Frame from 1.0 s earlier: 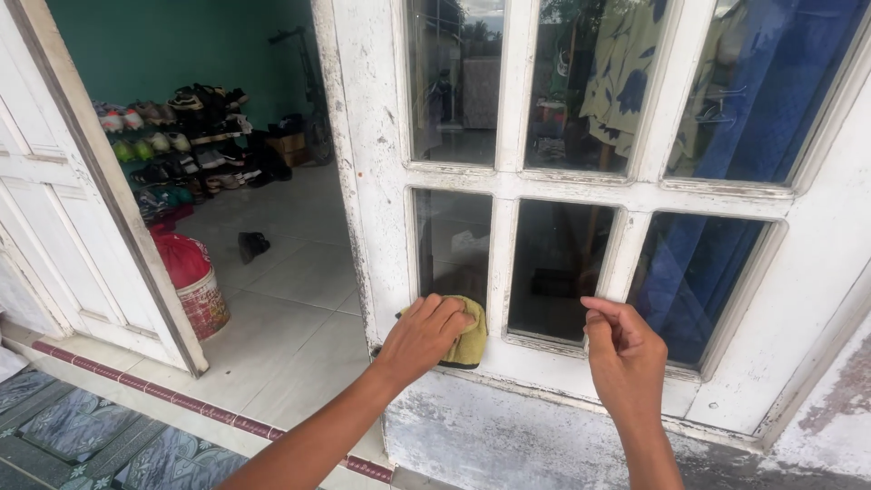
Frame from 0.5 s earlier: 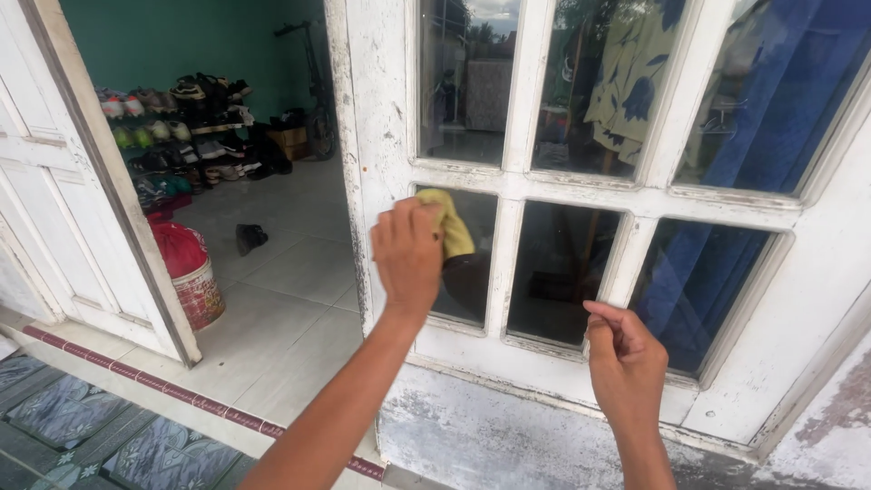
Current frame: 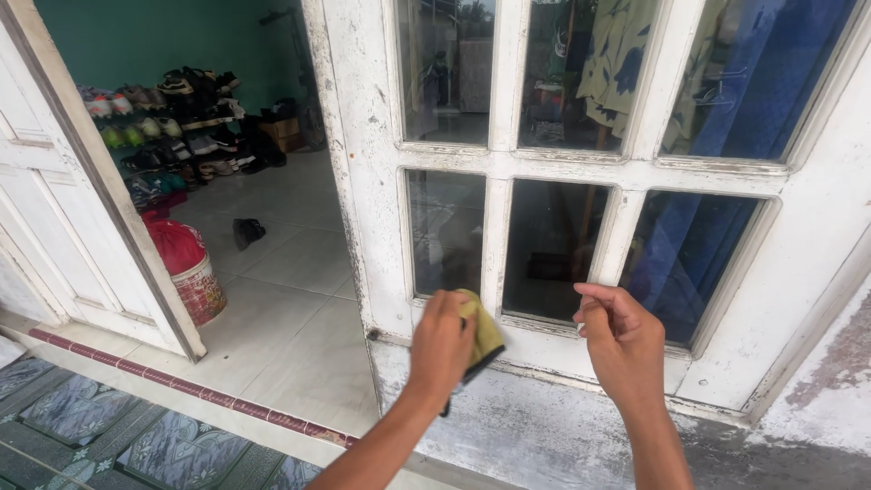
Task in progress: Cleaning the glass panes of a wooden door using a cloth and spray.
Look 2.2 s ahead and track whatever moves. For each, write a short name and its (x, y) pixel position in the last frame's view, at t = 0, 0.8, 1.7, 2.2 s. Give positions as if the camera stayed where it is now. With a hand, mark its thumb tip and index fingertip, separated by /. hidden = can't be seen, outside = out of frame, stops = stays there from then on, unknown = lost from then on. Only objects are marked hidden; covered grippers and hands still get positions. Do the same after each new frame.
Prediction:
yellow cleaning cloth with black edge: (476, 335) (501, 329) (429, 194) (441, 258)
left hand: (472, 318)/(463, 304) (482, 321)/(489, 303) (473, 182)/(448, 191) (476, 262)/(460, 265)
right hand: (589, 301)/(575, 289) (542, 306)/(539, 279) (543, 305)/(541, 282) (551, 303)/(542, 290)

